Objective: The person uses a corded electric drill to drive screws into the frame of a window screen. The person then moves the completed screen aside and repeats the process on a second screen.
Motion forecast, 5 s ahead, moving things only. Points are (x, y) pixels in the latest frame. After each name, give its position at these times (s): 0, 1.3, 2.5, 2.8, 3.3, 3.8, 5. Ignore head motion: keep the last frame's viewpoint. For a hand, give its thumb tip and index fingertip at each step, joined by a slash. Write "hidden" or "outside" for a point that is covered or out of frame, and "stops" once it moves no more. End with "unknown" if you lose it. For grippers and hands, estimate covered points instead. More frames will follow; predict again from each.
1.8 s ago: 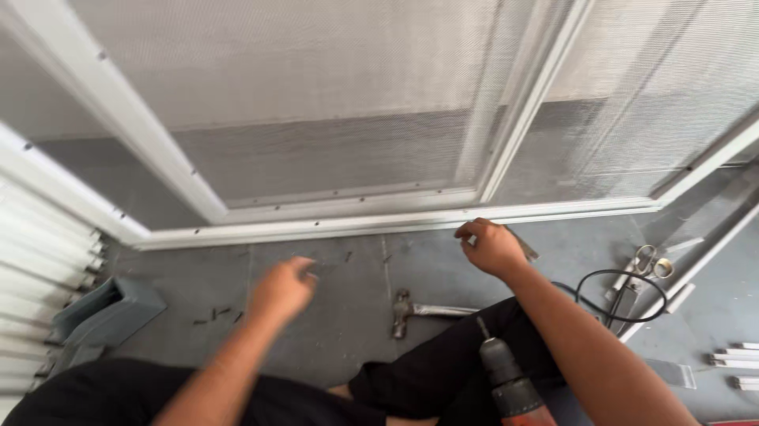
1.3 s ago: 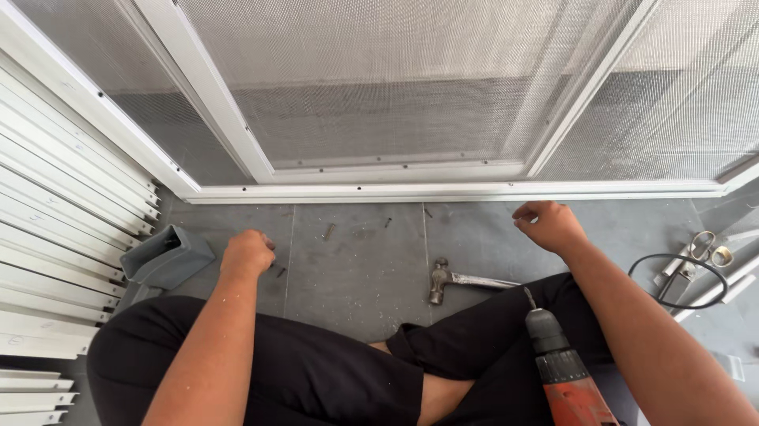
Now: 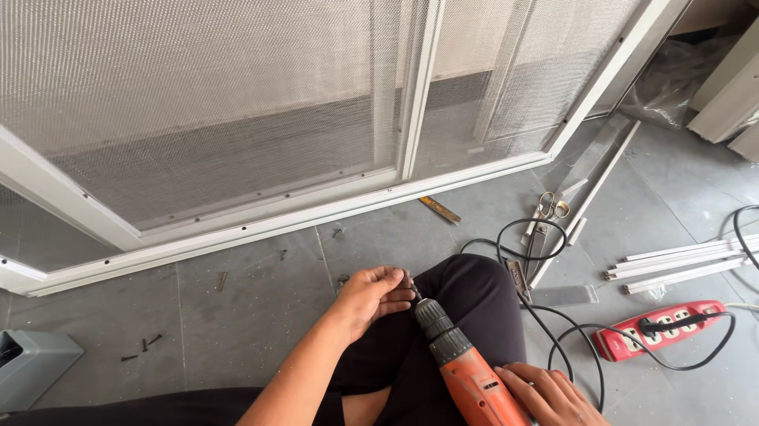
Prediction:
orange corded electric drill: (474, 382) (487, 346) (429, 133) (428, 133) (402, 117) (402, 101) (390, 84)
small black screw: (409, 278) (415, 249) (383, 181) (383, 181) (371, 172) hidden hidden
left hand: (398, 272)/(408, 280) (412, 251)/(420, 258) (393, 190)/(393, 178) (392, 190)/(392, 179) (361, 175)/(370, 171) (399, 69)/(404, 78) (376, 59)/(388, 64)
right hand: (514, 405)/(507, 366) (534, 362)/(519, 318) (441, 167)/(452, 163) (439, 167)/(449, 161) (418, 151)/(420, 146) (413, 147)/(427, 143) (412, 119)/(413, 118)

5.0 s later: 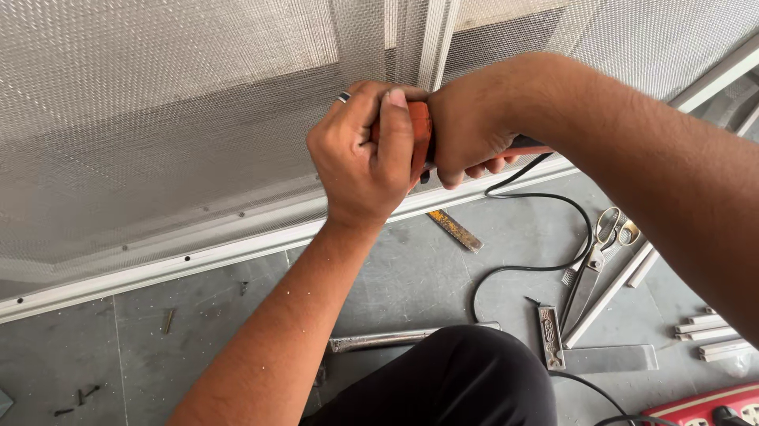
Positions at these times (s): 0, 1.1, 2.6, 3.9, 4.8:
orange corded electric drill: (417, 136) (583, 316) outside (754, 246) outside
small black screw: hidden (270, 317) (399, 299) (529, 205) hidden
left hand: (395, 93)/(416, 98) (276, 319)/(276, 304) (390, 301)/(400, 304) (529, 213)/(535, 208) (706, 89)/(703, 77)
right hand: (452, 186)/(453, 176) (567, 324)/(594, 301) outside/(602, 416) (691, 286)/(682, 246) (658, 188)/(667, 192)

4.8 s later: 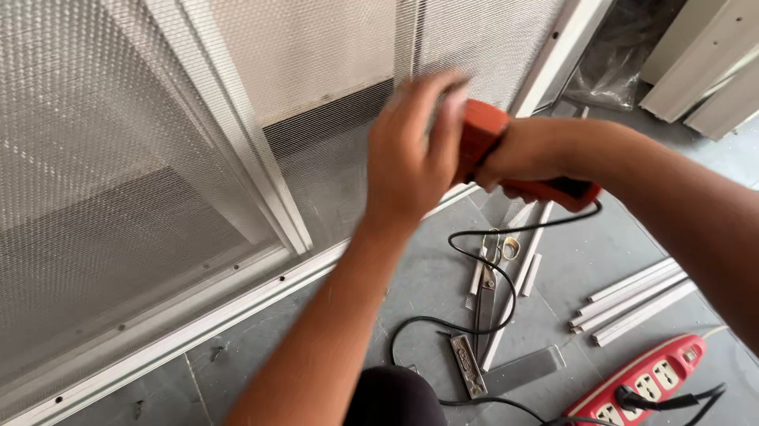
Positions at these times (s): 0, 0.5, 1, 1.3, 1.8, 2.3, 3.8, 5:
orange corded electric drill: (477, 137) (511, 138) (509, 125) (503, 123) (487, 119) (490, 116) outside outside
white-framed mesh window screen: (202, 142) (202, 142) (202, 142) (202, 142) (202, 142) (202, 142) (202, 142) outside
left hand: (449, 108)/(453, 98) (486, 85)/(471, 113) (474, 86)/(465, 113) (467, 86)/(459, 107) (458, 85)/(455, 106) (460, 89)/(453, 109) outside outside
right hand: (480, 187)/(491, 189) (490, 187)/(512, 192) (480, 183)/(508, 185) (482, 179)/(505, 180) (478, 175)/(499, 175) (474, 184)/(488, 182) unknown

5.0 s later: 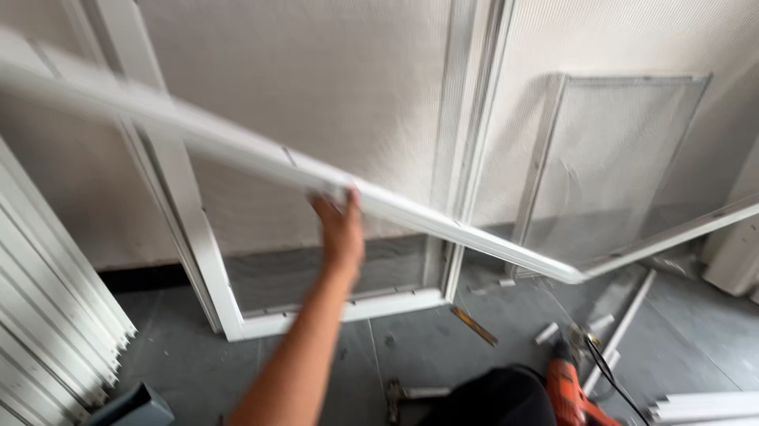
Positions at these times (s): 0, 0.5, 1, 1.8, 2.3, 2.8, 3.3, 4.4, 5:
white-framed mesh window screen: (463, 106) (393, 131) (308, 162) outside outside hidden hidden hidden hidden

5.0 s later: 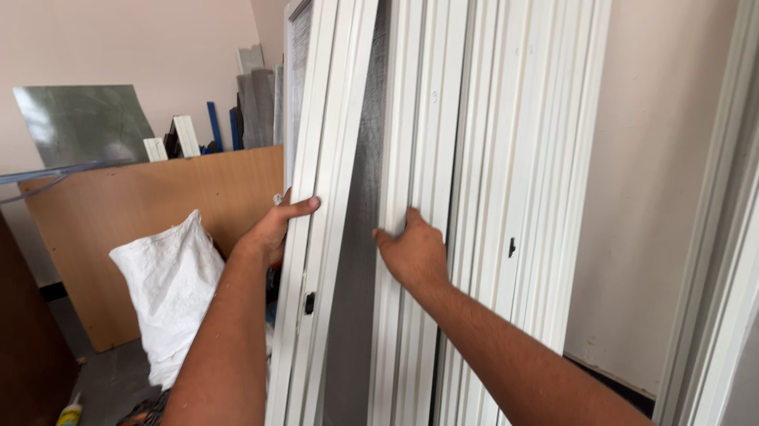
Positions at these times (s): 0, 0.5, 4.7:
white-framed mesh window screen: (323, 201) (332, 183) outside
left hand: (320, 201)/(304, 188) (339, 209)/(313, 187) (668, 343)/(633, 311)

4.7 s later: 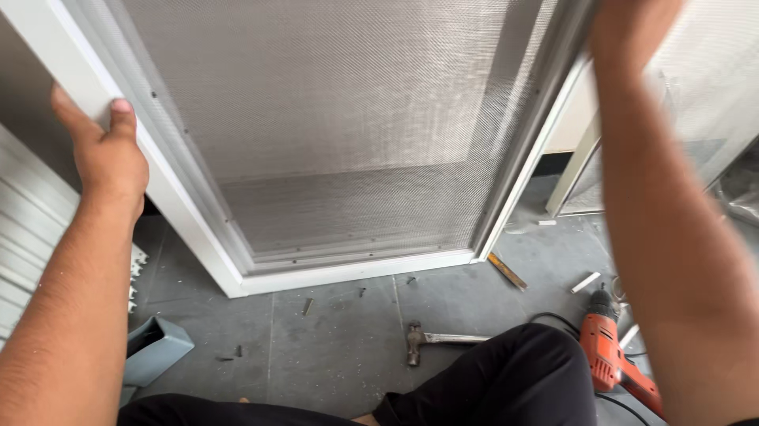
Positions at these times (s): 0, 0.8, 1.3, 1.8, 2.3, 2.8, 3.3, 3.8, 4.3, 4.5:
orange corded electric drill: (601, 349) (591, 348) (591, 323) (421, 271) (342, 308) (329, 302) (353, 295) (344, 306) (343, 297) (341, 271)
white-framed mesh window screen: (338, 95) (337, 144) stops
small black screw: hidden hidden hidden hidden hidden hidden (278, 285) (281, 288) (298, 282) (313, 273)
left hand: (118, 105)/(65, 82) (162, 296)/(141, 280) (142, 318)/(139, 307) (229, 347)/(228, 337) (227, 335)/(212, 328) (246, 347)/(241, 341) (271, 288)/(284, 286) (272, 288)/(285, 288) (290, 282)/(300, 282) (309, 277)/(319, 273)
right hand: outside (590, 351)/(605, 326) (622, 336)/(615, 312) (449, 279)/(463, 269) (372, 320)/(387, 311) (374, 329)/(383, 309) (382, 329)/(377, 304) (367, 341)/(364, 312) (374, 329)/(371, 310) (377, 305)/(381, 287)

